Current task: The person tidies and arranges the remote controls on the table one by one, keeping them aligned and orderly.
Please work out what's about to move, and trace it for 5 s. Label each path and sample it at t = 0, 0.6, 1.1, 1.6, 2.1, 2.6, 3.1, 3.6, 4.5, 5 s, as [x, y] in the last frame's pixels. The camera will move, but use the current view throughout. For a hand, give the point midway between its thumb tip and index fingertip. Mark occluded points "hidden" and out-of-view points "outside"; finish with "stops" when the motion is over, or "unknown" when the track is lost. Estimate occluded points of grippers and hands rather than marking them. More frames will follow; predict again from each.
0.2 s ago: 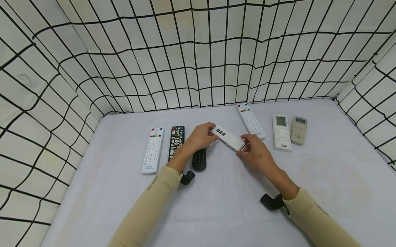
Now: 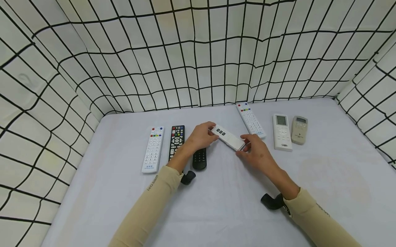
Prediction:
small white remote with three buttons: [228, 137] [227, 136] [226, 138] [225, 140] [223, 141] [222, 144] [221, 147] stops
right hand: [231, 145] [229, 147] [224, 148] [223, 150] [221, 151] [219, 154] [218, 157] [217, 158] [217, 159] [221, 151]

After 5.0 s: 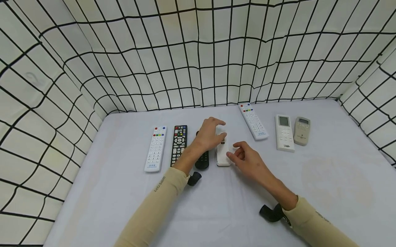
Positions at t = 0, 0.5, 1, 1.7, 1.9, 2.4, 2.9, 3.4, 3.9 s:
left hand: [218, 129] [220, 124] [223, 120] [225, 116] stops
right hand: [223, 151] [243, 138] [252, 133] [252, 133] [252, 133] [253, 134] [252, 134] [253, 135] [253, 137]

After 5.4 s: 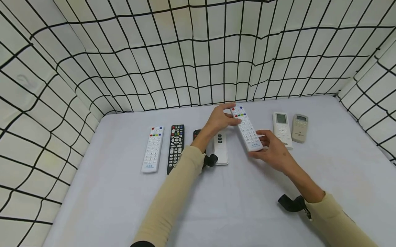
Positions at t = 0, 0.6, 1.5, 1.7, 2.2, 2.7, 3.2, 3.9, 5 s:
long white remote with colored buttons: [246, 128] [247, 134] [245, 140] [245, 140] [245, 142] [245, 143] [245, 143] [247, 148] [247, 148]
left hand: [230, 113] [233, 119] [233, 125] [233, 125] [232, 127] [232, 127] [233, 125] [240, 115] [255, 118]
right hand: [245, 143] [243, 149] [240, 155] [240, 156] [240, 157] [240, 157] [245, 149] [269, 142] [276, 143]

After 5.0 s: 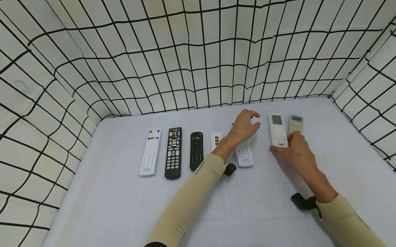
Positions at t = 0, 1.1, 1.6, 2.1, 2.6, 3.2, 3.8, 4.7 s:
white air conditioner remote with screen: [278, 131] [276, 131] [275, 132] [276, 132] [272, 134] [270, 137] [268, 140] [267, 140]
left hand: [251, 120] [255, 124] [254, 124] [255, 121] [257, 124] [257, 127] [256, 129] [255, 131]
right hand: [272, 144] [276, 140] [277, 141] [278, 141] [269, 147] [265, 151] [263, 153] [267, 144]

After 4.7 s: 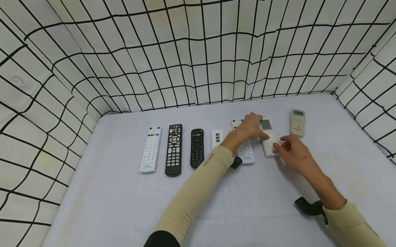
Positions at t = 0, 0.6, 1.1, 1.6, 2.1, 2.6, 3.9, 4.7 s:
left hand: [257, 128] [256, 121] [259, 116] [262, 117] [261, 117] [268, 117] [274, 120] [283, 119]
right hand: [269, 141] [286, 132] [293, 132] [291, 132] [293, 130] [292, 131] [292, 134] [291, 136]

